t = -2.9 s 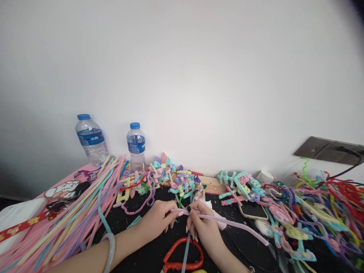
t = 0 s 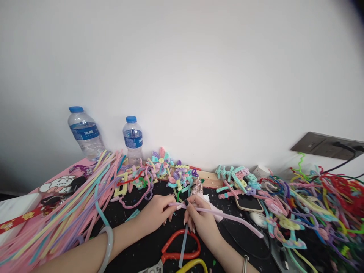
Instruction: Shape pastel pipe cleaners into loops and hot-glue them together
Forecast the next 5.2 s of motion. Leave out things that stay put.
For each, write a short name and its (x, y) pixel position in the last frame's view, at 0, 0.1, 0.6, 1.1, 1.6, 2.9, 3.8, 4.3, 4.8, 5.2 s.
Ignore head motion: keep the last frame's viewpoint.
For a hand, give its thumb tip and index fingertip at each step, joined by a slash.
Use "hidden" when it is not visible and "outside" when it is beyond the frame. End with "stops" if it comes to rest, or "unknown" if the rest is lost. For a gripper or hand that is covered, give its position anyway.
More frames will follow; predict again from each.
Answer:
left hand: (179, 204)/(173, 216) (179, 204)/(172, 216) (179, 205)/(173, 216) (179, 204)/(173, 216) (178, 205)/(173, 216) (178, 206)/(180, 212) (179, 206)/(182, 209) (177, 206)/(184, 208) (178, 205)/(184, 209) (177, 205)/(181, 215)

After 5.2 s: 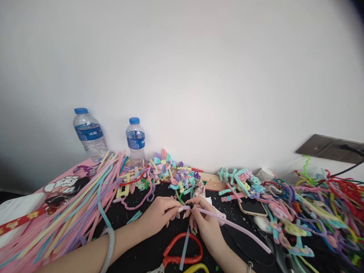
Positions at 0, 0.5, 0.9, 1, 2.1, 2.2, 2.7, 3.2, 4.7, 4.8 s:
lilac pipe cleaner: (222, 219) (221, 220) (221, 208) (221, 210) (192, 176) (190, 174) (188, 178) stops
pink hot glue gun: (200, 193) (200, 193) (200, 193) (200, 193) (203, 202) (205, 204) (205, 211) stops
left hand: (179, 207)/(183, 217) (181, 204)/(179, 218) (183, 206)/(179, 222) (182, 204)/(179, 220) (178, 192)/(177, 200) (178, 191)/(176, 199) (179, 195)/(179, 204) (178, 196)/(179, 204) stops
right hand: (190, 202)/(189, 204) (189, 204)/(187, 208) (187, 203)/(187, 208) (188, 204)/(188, 207) (207, 211)/(204, 199) (206, 210)/(204, 201) (201, 217)/(196, 210) stops

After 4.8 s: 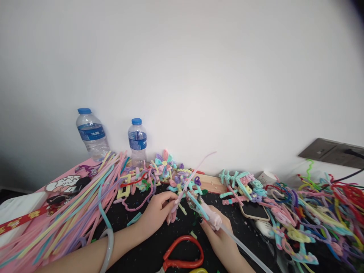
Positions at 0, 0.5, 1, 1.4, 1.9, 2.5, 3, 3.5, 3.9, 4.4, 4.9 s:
pink hot glue gun: (208, 215) (207, 214) (206, 213) (206, 214) (207, 213) (208, 213) (210, 213) (208, 213) (208, 213) (209, 213) (217, 210)
right hand: (202, 218)/(198, 213) (201, 218)/(196, 215) (201, 220)/(198, 220) (201, 219)/(199, 223) (202, 219)/(199, 223) (202, 217)/(202, 224) (204, 217)/(203, 224) (202, 219)/(202, 227) (202, 218)/(202, 226) (203, 216)/(202, 225) (210, 212)/(207, 202)

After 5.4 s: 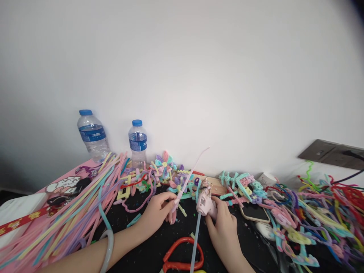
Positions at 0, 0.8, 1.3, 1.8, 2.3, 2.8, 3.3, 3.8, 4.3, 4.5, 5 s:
lilac pipe cleaner: (188, 178) (223, 215) (231, 231) (230, 237) (230, 236) (229, 235) (229, 236) (227, 238) (223, 238) (221, 238) (220, 238)
left hand: (178, 200)/(179, 208) (183, 218)/(189, 225) (184, 219)/(189, 225) (183, 218)/(188, 219) (184, 218)/(187, 220) (184, 217)/(187, 221) (185, 217)/(187, 221) (184, 218)/(187, 219) (186, 220)/(187, 221) stops
right hand: (211, 213)/(209, 200) (204, 219)/(201, 212) (203, 218)/(205, 234) (203, 219)/(200, 228) (201, 221)/(197, 229) (200, 220)/(197, 231) (199, 220)/(197, 233) (201, 221)/(197, 231) (201, 224)/(194, 229) (200, 225)/(192, 226) (200, 225)/(191, 226)

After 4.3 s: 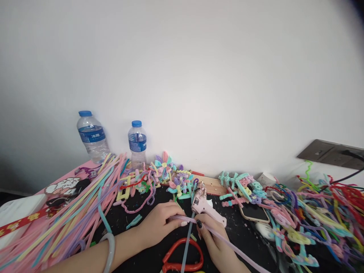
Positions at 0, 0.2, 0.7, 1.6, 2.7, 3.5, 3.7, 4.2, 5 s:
lilac pipe cleaner: (222, 238) (220, 238) (219, 238) (219, 240) (204, 241) (212, 233) (210, 234) (205, 237) (218, 230)
left hand: (186, 221)/(186, 222) (186, 221)/(186, 223) (186, 221)/(186, 223) (185, 221)/(187, 224) (182, 217)/(184, 222) (182, 213)/(183, 218) (182, 213)/(182, 218) (181, 214)/(181, 220) (184, 215)/(184, 220)
right hand: (200, 224)/(194, 229) (200, 226)/(191, 227) (200, 225)/(190, 226) (199, 225)/(190, 227) (198, 235)/(188, 235) (200, 223)/(197, 234) (199, 225)/(195, 235) (197, 230)/(190, 236) (199, 217)/(197, 235)

